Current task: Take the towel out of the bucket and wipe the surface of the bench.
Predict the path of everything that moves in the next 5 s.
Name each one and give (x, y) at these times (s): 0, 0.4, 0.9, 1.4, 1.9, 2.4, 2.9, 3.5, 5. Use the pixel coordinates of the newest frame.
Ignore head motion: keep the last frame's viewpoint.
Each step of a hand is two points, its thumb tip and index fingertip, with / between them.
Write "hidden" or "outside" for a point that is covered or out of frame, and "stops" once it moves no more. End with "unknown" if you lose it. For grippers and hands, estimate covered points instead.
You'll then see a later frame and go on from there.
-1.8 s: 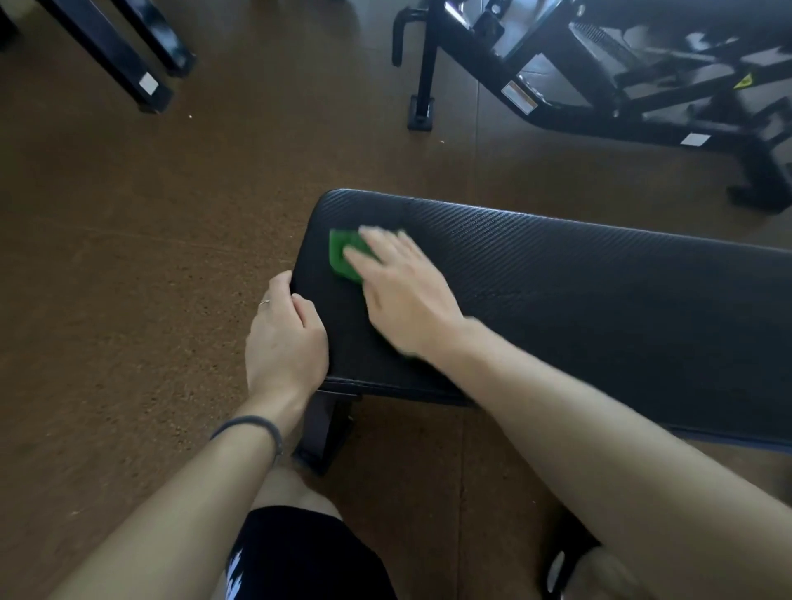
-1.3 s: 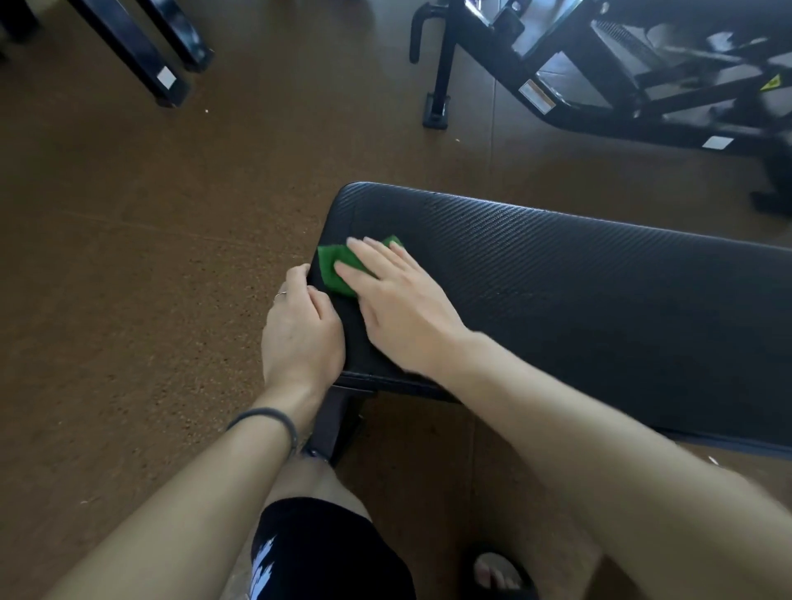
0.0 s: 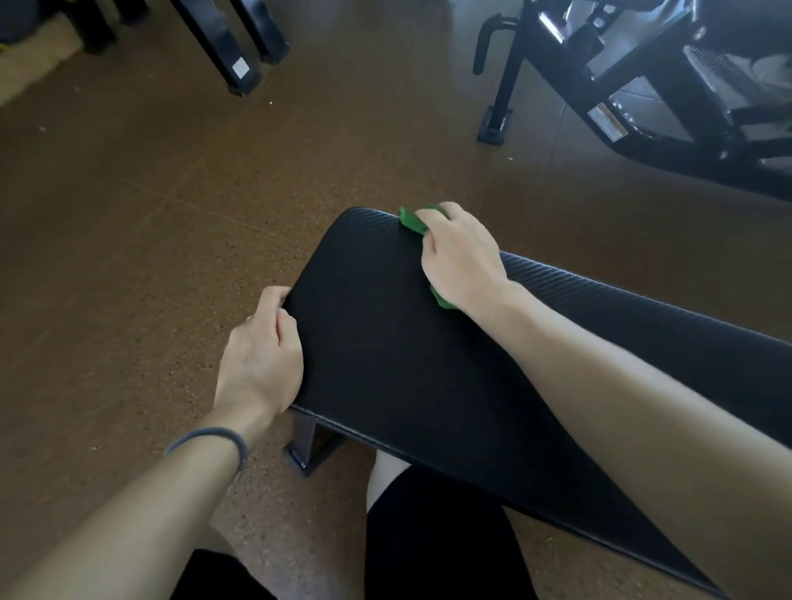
green towel: (427, 235) (484, 251) (336, 282) (315, 251) (307, 398) (335, 402) (367, 224) (332, 283) (589, 331)
left hand: (279, 307)/(302, 300) (278, 307)/(297, 310) (282, 305)/(294, 315) (254, 312)/(293, 321) (240, 312)/(284, 335) (246, 311)/(292, 331) (264, 318)/(295, 334) (271, 323)/(297, 328) (271, 322)/(291, 330)
right hand: (435, 231)/(426, 219) (492, 261)/(480, 241) (354, 328)/(333, 281) (306, 294)/(299, 275) (339, 425)/(304, 403) (364, 424)/(324, 395) (372, 225)/(361, 213) (354, 325)/(335, 282) (532, 373)/(539, 335)

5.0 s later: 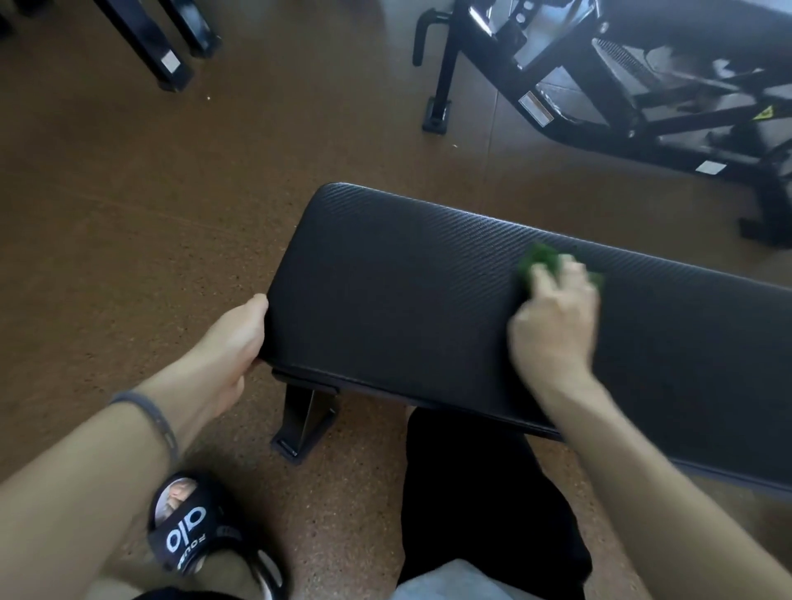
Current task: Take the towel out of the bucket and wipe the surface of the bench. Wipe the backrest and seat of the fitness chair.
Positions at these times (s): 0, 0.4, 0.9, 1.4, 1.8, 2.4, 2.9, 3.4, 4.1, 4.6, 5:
green towel: (554, 270) (437, 228) (281, 292) (370, 246) outside hidden hidden hidden outside outside outside
left hand: (263, 296)/(280, 307) (262, 296)/(282, 307) (263, 303)/(289, 307) (259, 252)/(259, 263) outside unknown
right hand: (512, 312)/(512, 282) (451, 255)/(441, 234) (317, 311)/(275, 286) (382, 249)/(361, 219) outside unknown

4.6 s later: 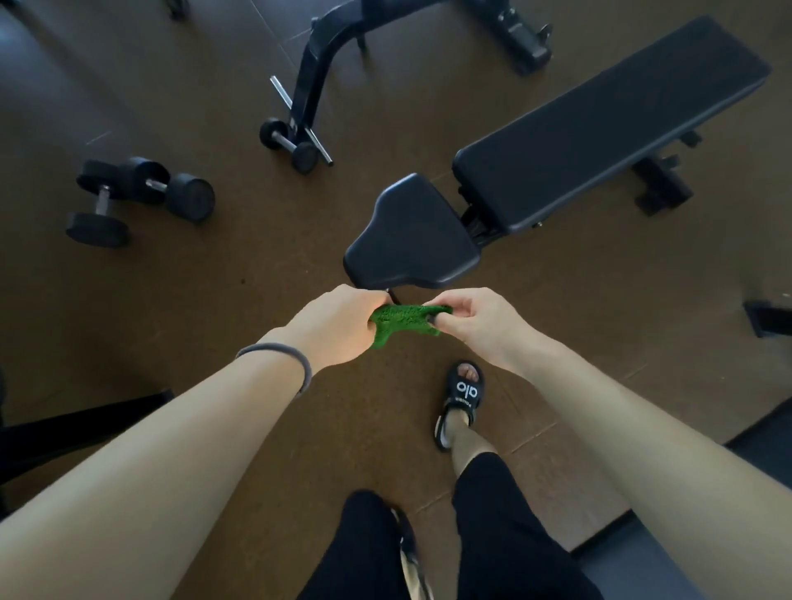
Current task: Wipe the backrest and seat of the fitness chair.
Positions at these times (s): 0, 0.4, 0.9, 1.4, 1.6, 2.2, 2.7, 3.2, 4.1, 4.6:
green towel: (406, 322) (407, 210) (414, 241) (422, 257) (422, 239) (392, 256) (374, 258) (361, 261) (396, 260) (426, 259)
left hand: (376, 313)/(392, 308) (392, 237)/(401, 218) (423, 245)/(415, 222) (428, 258)/(432, 236) (426, 252)/(429, 229) (396, 262)/(399, 240) (369, 256)/(365, 237) (354, 255)/(349, 244) (404, 277)/(414, 260) (432, 279)/(442, 253)
right hand: (435, 312)/(419, 312) (445, 232)/(433, 219) (456, 238)/(458, 226) (459, 238)/(459, 225) (460, 238)/(459, 225) (460, 241)/(463, 226) (459, 243)/(463, 227) (458, 243)/(462, 228) (459, 244)/(461, 228) (471, 242)/(463, 228)

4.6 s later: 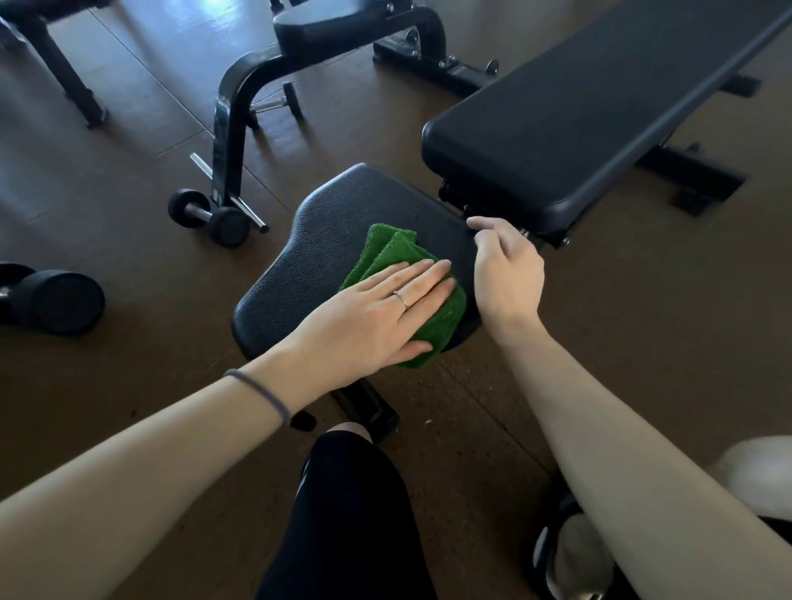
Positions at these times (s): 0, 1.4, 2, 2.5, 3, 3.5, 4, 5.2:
green towel: (406, 287) (467, 237) (467, 250) (432, 210) (380, 179) (332, 213) (411, 226) (450, 219)
left hand: (427, 329)/(437, 268) (496, 299)/(499, 251) (493, 300)/(495, 252) (465, 218)/(455, 211) (378, 164)/(373, 165) (325, 196)/(302, 207) (447, 255)/(454, 223) (488, 228)/(473, 224)
right hand: (490, 235)/(467, 218) (538, 257)/(496, 258) (534, 227)/(487, 244) (517, 233)/(482, 250) (514, 240)/(483, 234) (514, 246)/(487, 233) (512, 245)/(487, 235) (522, 229)/(491, 243)

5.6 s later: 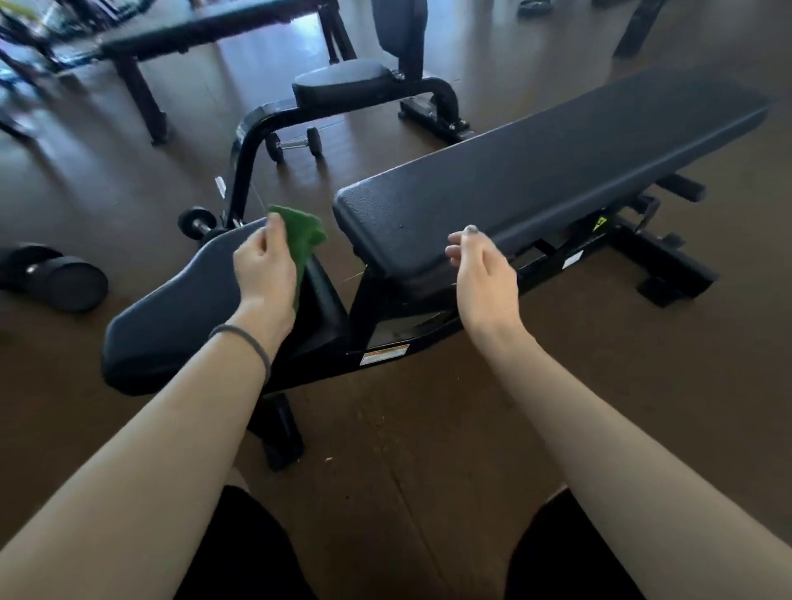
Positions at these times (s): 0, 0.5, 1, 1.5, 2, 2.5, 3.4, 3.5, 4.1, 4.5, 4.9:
green towel: (297, 241) (430, 241) (401, 192) (381, 191) (360, 195) (367, 209) (445, 233) (448, 221) (447, 180) (441, 170) (441, 172)
left hand: (273, 216)/(291, 240) (460, 229)/(446, 223) (414, 191)/(409, 174) (371, 182)/(362, 173) (353, 191)/(342, 181) (361, 202)/(334, 191) (474, 246)/(473, 216) (475, 221)/(474, 197) (468, 178)/(470, 158) (446, 164)/(439, 149) (460, 170)/(459, 152)
right hand: (476, 229)/(447, 242) (479, 196)/(464, 202) (460, 195)/(454, 202) (461, 193)/(454, 204) (458, 194)/(452, 207) (463, 194)/(456, 207) (510, 170)/(504, 188) (511, 170)/(505, 188) stops

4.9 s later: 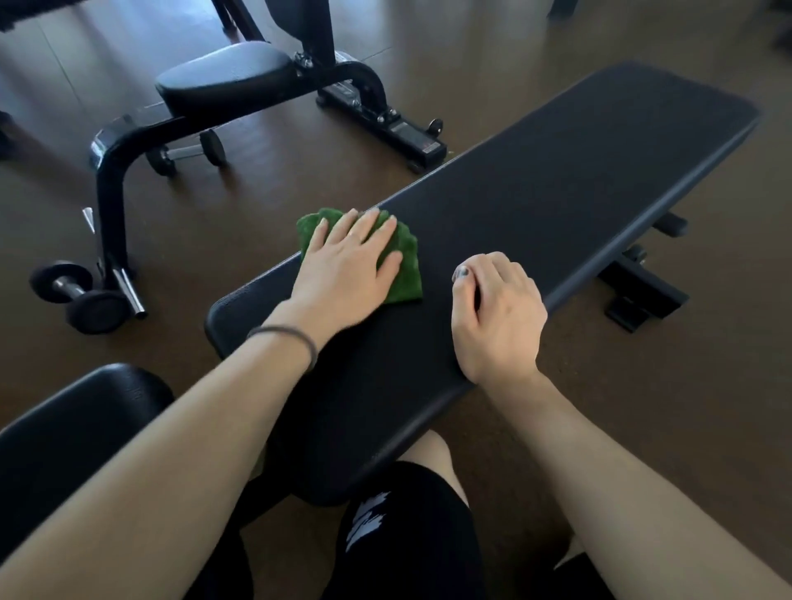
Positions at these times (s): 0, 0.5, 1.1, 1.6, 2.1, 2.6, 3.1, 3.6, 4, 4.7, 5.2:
green towel: (365, 252) (364, 317) (450, 253) (443, 308) (450, 306) (465, 299) (468, 292) (473, 293) (491, 261) (542, 228) (553, 222)
left hand: (392, 253)/(387, 217) (405, 323)/(407, 278) (487, 257)/(490, 221) (475, 327)/(479, 282) (487, 316)/(489, 270) (500, 322)/(502, 269) (505, 304)/(506, 254) (509, 316)/(511, 263) (531, 281)/(526, 237) (588, 242)/(560, 201) (601, 229)/(567, 192)
right hand: (474, 270)/(459, 283) (480, 272)/(460, 285) (543, 203)/(533, 237) (557, 207)/(553, 242) (571, 200)/(570, 237) (571, 204)/(565, 242) (573, 204)/(567, 241) (574, 204)/(569, 237) (577, 202)/(569, 238) (601, 162)/(606, 191) (604, 155)/(612, 188)

